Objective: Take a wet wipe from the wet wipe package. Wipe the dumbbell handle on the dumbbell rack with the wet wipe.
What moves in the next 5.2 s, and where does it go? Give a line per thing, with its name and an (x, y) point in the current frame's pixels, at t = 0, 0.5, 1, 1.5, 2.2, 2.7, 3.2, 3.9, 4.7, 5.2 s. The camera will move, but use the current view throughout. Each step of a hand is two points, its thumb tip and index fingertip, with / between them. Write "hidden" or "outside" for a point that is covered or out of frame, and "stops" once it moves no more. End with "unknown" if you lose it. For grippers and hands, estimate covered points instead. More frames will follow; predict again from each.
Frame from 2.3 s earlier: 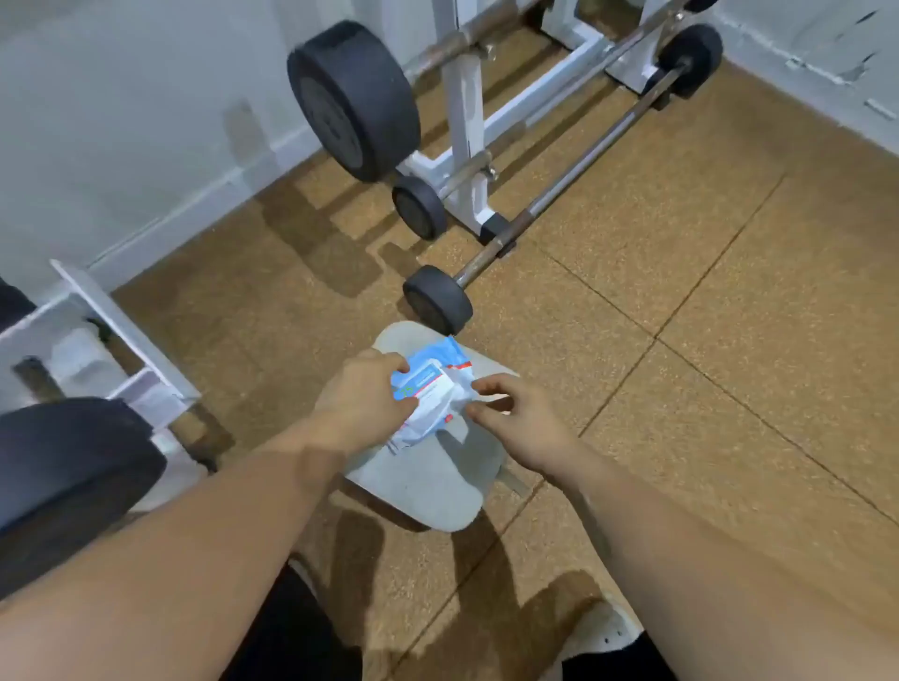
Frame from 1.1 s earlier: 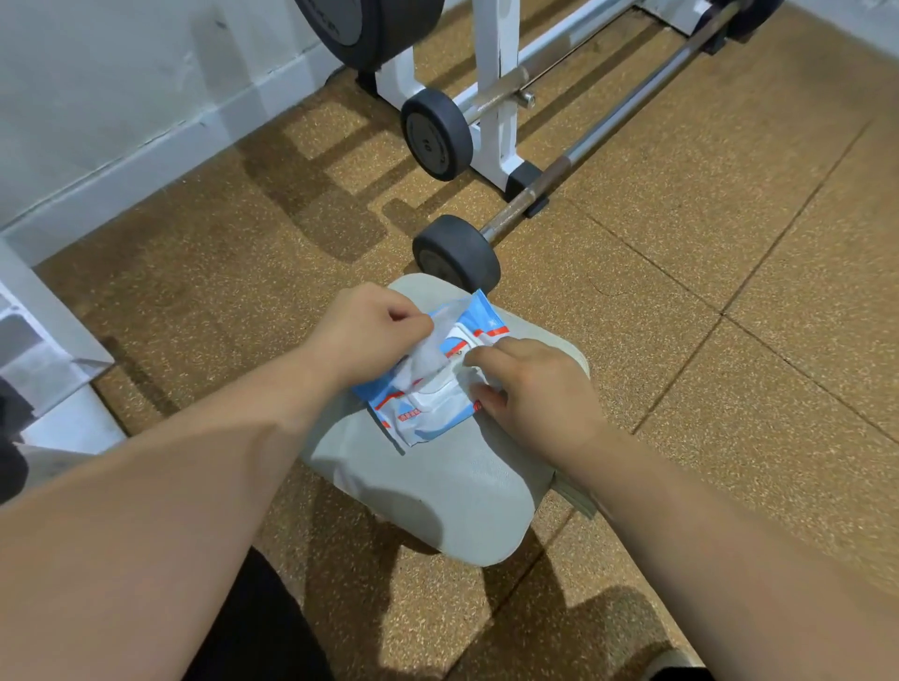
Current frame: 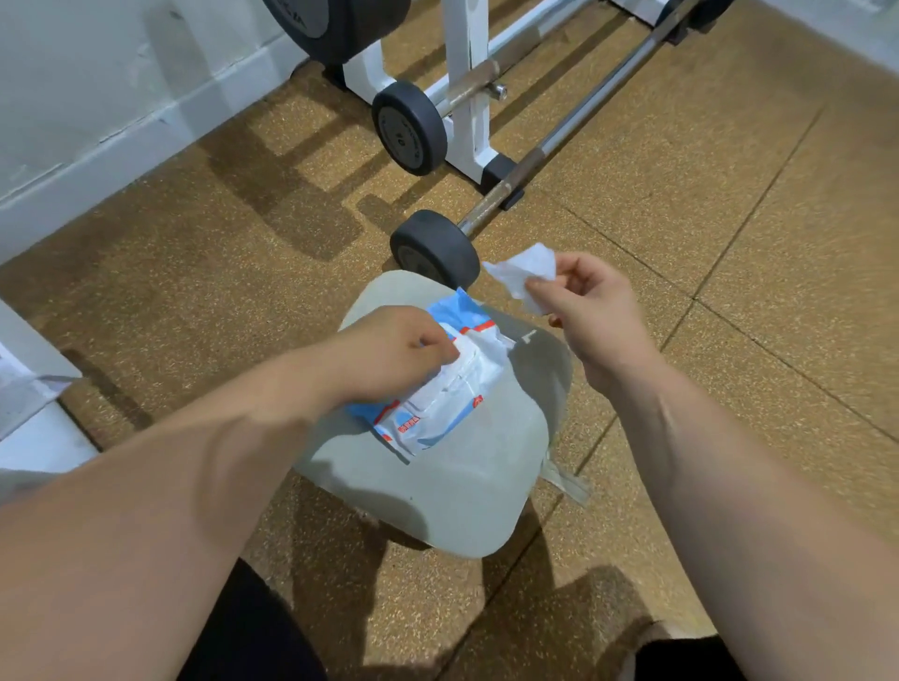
blue and white wet wipe package: (438, 376) (440, 353) stops
white wet wipe: (524, 274) (491, 286) hidden hidden hidden hidden hidden hidden hidden hidden
left hand: (453, 347)/(419, 371) (468, 319)/(458, 344) unknown
right hand: (531, 286)/(534, 269) (501, 292)/(497, 289) unknown

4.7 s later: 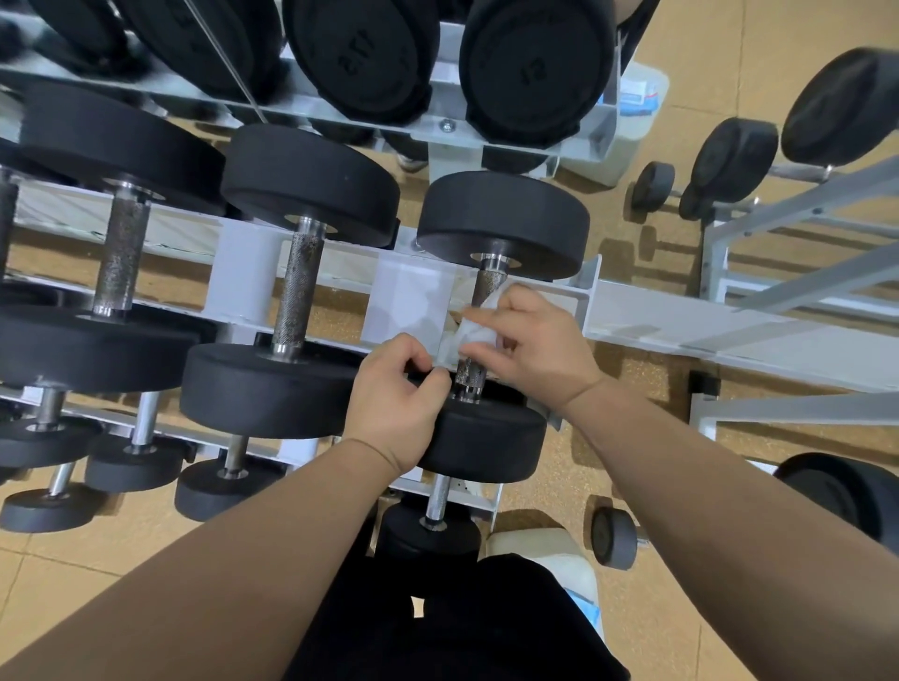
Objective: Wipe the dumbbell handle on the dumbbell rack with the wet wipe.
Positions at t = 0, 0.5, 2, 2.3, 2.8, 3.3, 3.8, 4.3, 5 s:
white wet wipe: (478, 331) (474, 333) (468, 345) (469, 296) (487, 292) (479, 299) (484, 283) (461, 332) (460, 333)
left hand: (441, 369)/(430, 377) (439, 371)/(430, 380) (438, 371)/(435, 383) (439, 372)/(436, 384) (439, 371)/(438, 385) (439, 372)/(438, 384) (441, 369)/(436, 383) (449, 361)/(426, 355) (427, 369)/(415, 370)
right hand: (468, 335)/(467, 312) (476, 342)/(470, 312) (473, 355)/(466, 344) (483, 299)/(476, 288) (500, 306)/(479, 283) (480, 323)/(471, 311) (486, 302)/(476, 282) (460, 325)/(456, 312) (459, 320)/(472, 329)

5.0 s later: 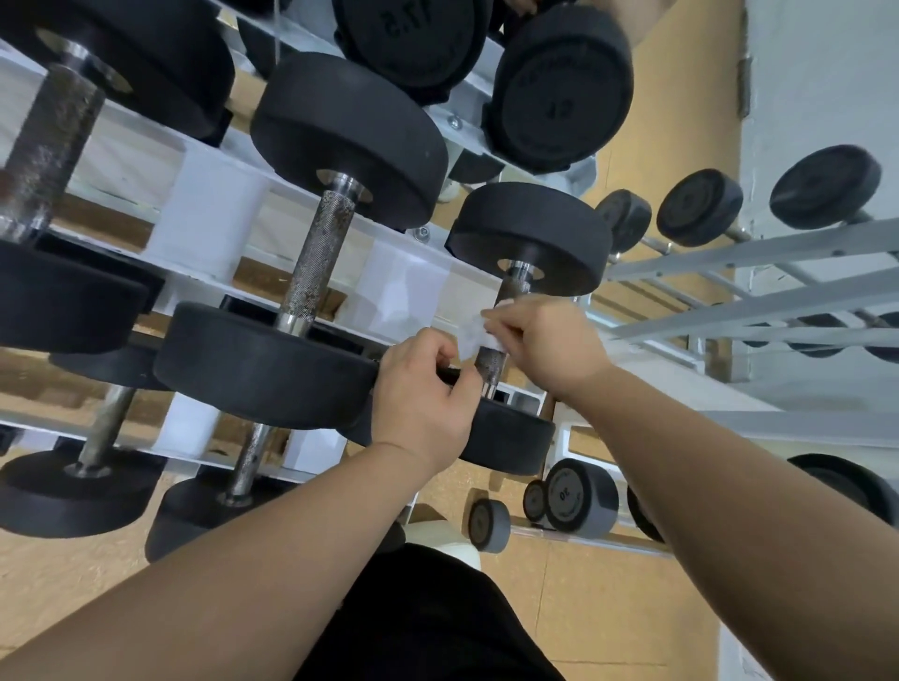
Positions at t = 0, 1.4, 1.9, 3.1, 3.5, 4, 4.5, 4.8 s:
white wet wipe: (485, 333) (480, 352) (490, 343) (519, 334) (533, 316) (531, 307) (528, 303) (517, 341)
left hand: (468, 364)/(457, 364) (461, 362)/(465, 355) (536, 360)/(499, 363) (543, 358)/(501, 369) (546, 363)/(497, 369) (553, 370)/(503, 371) (554, 372)/(505, 373) (546, 353)/(511, 376)
right hand: (491, 320)/(493, 330) (494, 345)/(486, 332) (500, 356)/(486, 342) (514, 331)/(524, 330) (524, 315)/(540, 312) (525, 300)/(544, 293) (523, 297)/(534, 304) (510, 338)/(522, 344)

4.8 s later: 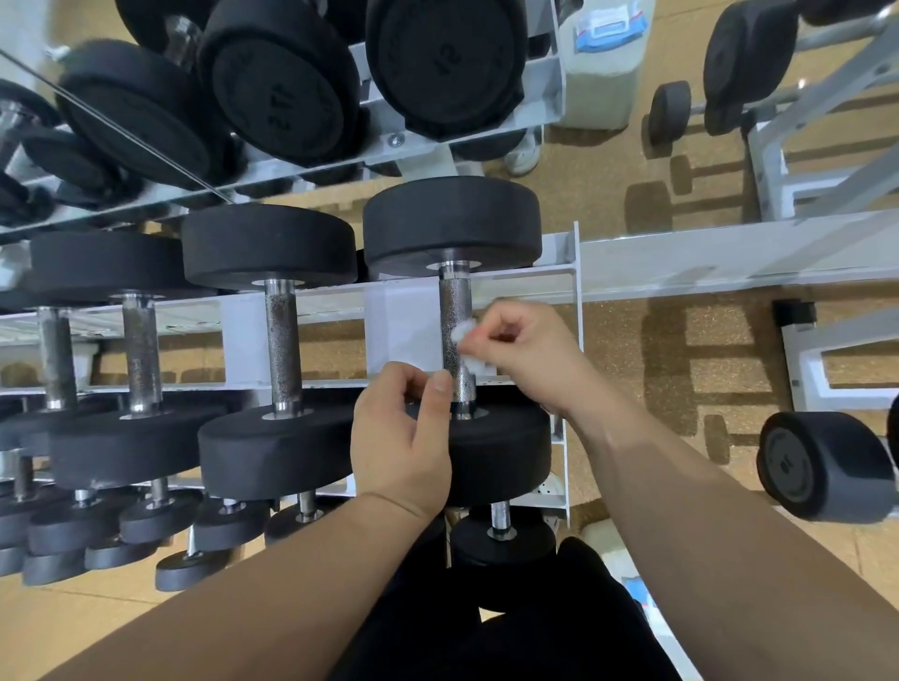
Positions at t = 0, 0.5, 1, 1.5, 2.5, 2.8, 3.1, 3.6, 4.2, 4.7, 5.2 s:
white wet wipe: (471, 345) (469, 302) (472, 296) (469, 311) (443, 352) (440, 314) (439, 369) (433, 348) (438, 289) (436, 295) (450, 321)
left hand: (435, 369)/(435, 399) (429, 369)/(432, 403) (421, 372)/(431, 399) (422, 373)/(429, 402) (412, 438)/(392, 435) (399, 455)/(380, 432) (399, 460)/(374, 437) (399, 459)/(372, 435) (403, 460)/(378, 434) (401, 458)/(373, 436) (415, 375)/(404, 388)
right hand: (462, 345)/(477, 347) (458, 299)/(469, 303) (455, 284)/(465, 285) (455, 304)/(466, 307) (450, 365)/(442, 346) (437, 311)/(436, 298) (430, 369)/(438, 361) (428, 349)/(429, 340) (435, 289)/(446, 287) (440, 294)/(439, 282) (455, 319)/(448, 319)

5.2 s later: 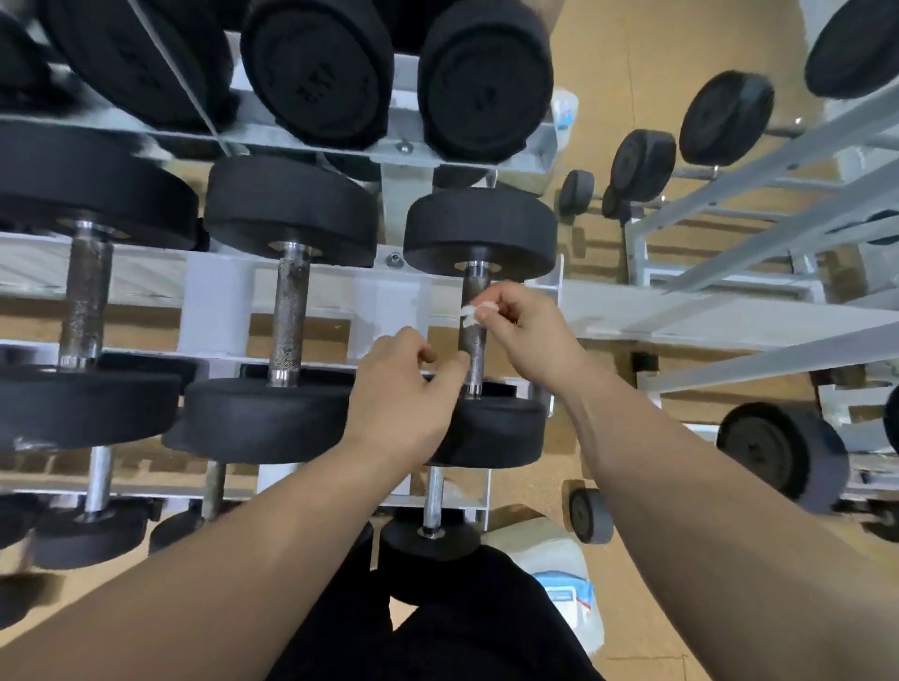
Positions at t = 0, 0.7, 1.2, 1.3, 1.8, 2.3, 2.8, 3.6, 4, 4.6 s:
white wet wipe: (475, 313) (485, 360) (481, 357) (451, 336) (275, 339) (274, 290) (256, 311) (266, 272) (269, 263) (254, 346)
left hand: (463, 350)/(441, 364) (473, 365)/(458, 365) (464, 353)/(456, 365) (431, 357)/(426, 368) (230, 349)/(230, 366) (212, 357)/(229, 362) (216, 357)/(235, 364) (215, 358)/(226, 366) stops
right hand: (478, 312)/(474, 311) (489, 355)/(485, 352) (476, 361)/(473, 363) (446, 337)/(445, 339) (287, 338)/(277, 331) (273, 295)/(274, 282) (268, 312)/(262, 304) (273, 274)/(272, 260) (279, 264)/(272, 247) (264, 345)/(250, 333)

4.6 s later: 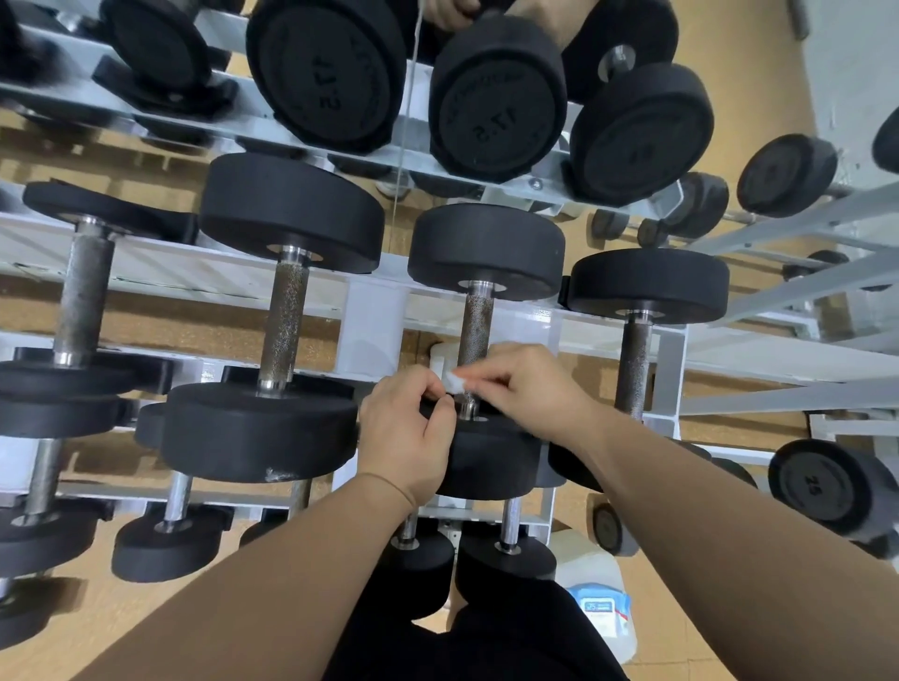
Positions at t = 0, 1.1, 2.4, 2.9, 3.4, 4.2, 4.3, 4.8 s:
white wet wipe: (455, 381) (455, 312) (471, 355) (486, 336) (494, 319) (495, 306) (499, 324) (486, 360)
left hand: (443, 396)/(443, 404) (440, 390)/(419, 416) (431, 394)/(431, 401) (483, 398)/(468, 396) (476, 389)/(467, 402) stops
right hand: (466, 380)/(450, 367) (461, 320)/(462, 322) (482, 347)/(477, 347) (493, 332)/(486, 330) (505, 316)/(502, 312) (499, 308)/(499, 305) (499, 330)/(508, 331) (486, 352)/(494, 361)

